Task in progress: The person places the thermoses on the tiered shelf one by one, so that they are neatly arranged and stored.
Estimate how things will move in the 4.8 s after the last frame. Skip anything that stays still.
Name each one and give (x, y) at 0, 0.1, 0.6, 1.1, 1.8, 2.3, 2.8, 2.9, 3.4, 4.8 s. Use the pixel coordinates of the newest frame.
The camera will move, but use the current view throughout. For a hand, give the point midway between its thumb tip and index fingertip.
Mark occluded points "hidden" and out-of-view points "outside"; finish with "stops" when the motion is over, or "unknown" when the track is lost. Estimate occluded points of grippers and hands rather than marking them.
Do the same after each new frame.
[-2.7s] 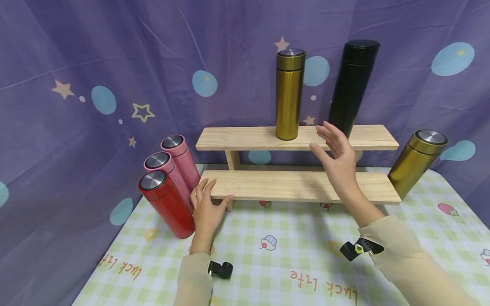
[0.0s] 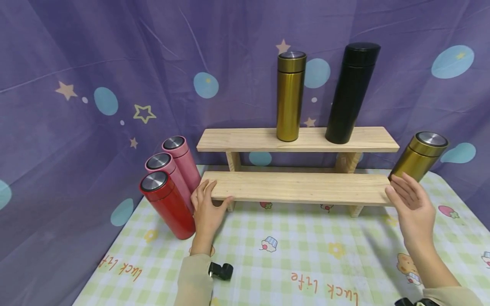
right hand: (389, 182) (393, 183) (406, 187) (416, 184) (420, 180) (416, 174) (412, 171) (411, 170) (405, 168) (411, 166)

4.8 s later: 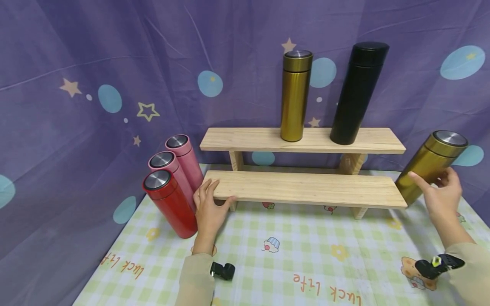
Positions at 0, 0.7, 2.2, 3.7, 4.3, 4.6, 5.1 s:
gold thermos: (429, 167) (440, 162) (419, 154) (349, 148) (328, 148) (318, 148) (300, 145)
right hand: (418, 168) (428, 163) (405, 157) (339, 151) (318, 150) (309, 150) (292, 148)

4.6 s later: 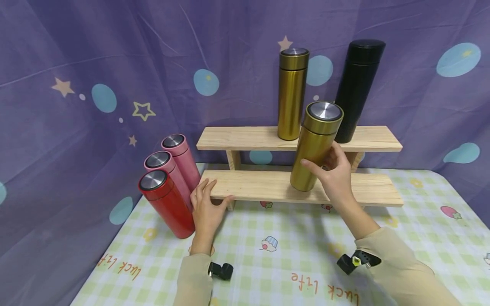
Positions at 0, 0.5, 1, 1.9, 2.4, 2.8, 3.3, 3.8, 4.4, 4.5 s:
gold thermos: (315, 146) (298, 144) (281, 140) (258, 129) (252, 117) (248, 107) (246, 98) stops
right hand: (306, 149) (290, 146) (273, 142) (252, 130) (246, 118) (241, 108) (239, 98) stops

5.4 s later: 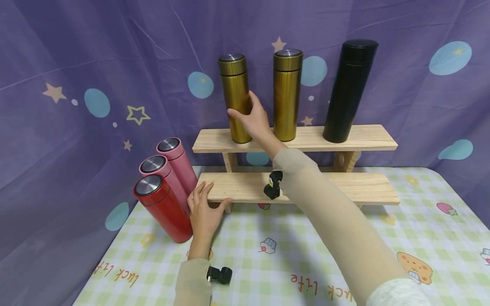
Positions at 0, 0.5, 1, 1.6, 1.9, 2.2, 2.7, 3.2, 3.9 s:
right hand: (235, 99) (240, 105) (255, 119) (268, 143) (280, 155) (299, 166) (339, 178) (373, 181) (389, 180)

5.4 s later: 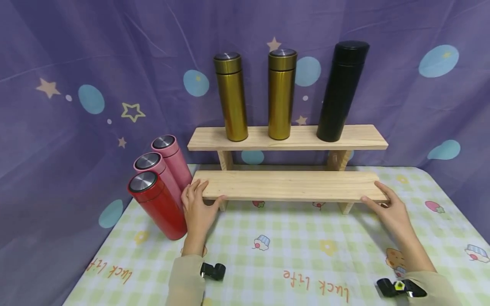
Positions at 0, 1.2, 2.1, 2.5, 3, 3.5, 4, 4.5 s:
left hand: (211, 188) (211, 196) (184, 230) (158, 234) (148, 218) (153, 207) (154, 205) (157, 208)

